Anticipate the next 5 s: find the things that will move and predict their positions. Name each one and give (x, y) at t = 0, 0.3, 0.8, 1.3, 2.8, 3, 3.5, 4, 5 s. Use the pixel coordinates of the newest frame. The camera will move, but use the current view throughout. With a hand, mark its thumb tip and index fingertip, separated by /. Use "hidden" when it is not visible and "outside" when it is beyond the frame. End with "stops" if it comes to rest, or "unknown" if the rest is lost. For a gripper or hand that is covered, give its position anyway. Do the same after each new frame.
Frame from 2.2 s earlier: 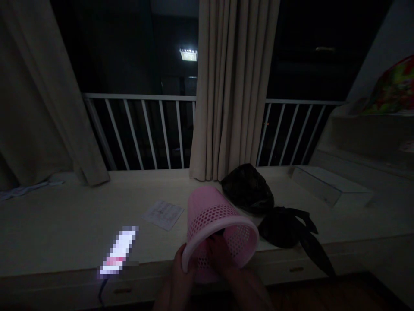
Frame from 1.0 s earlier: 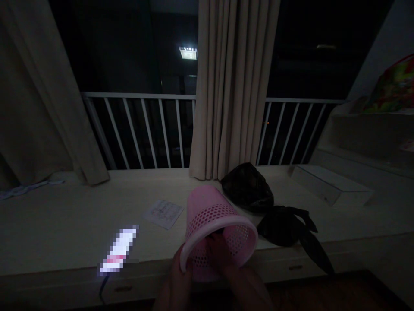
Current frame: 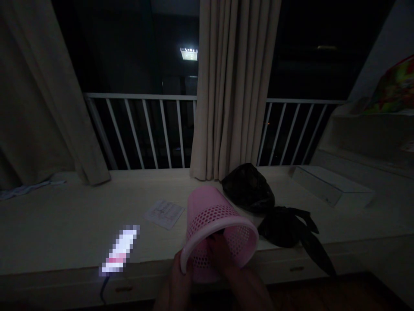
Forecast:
right hand: (209, 246)/(205, 240) (209, 246)/(205, 240) (209, 245)/(205, 238) (209, 245)/(205, 238) (209, 246)/(204, 240) (209, 246)/(203, 240) (209, 245)/(205, 239) (210, 246)/(206, 239) (227, 274)/(221, 265)

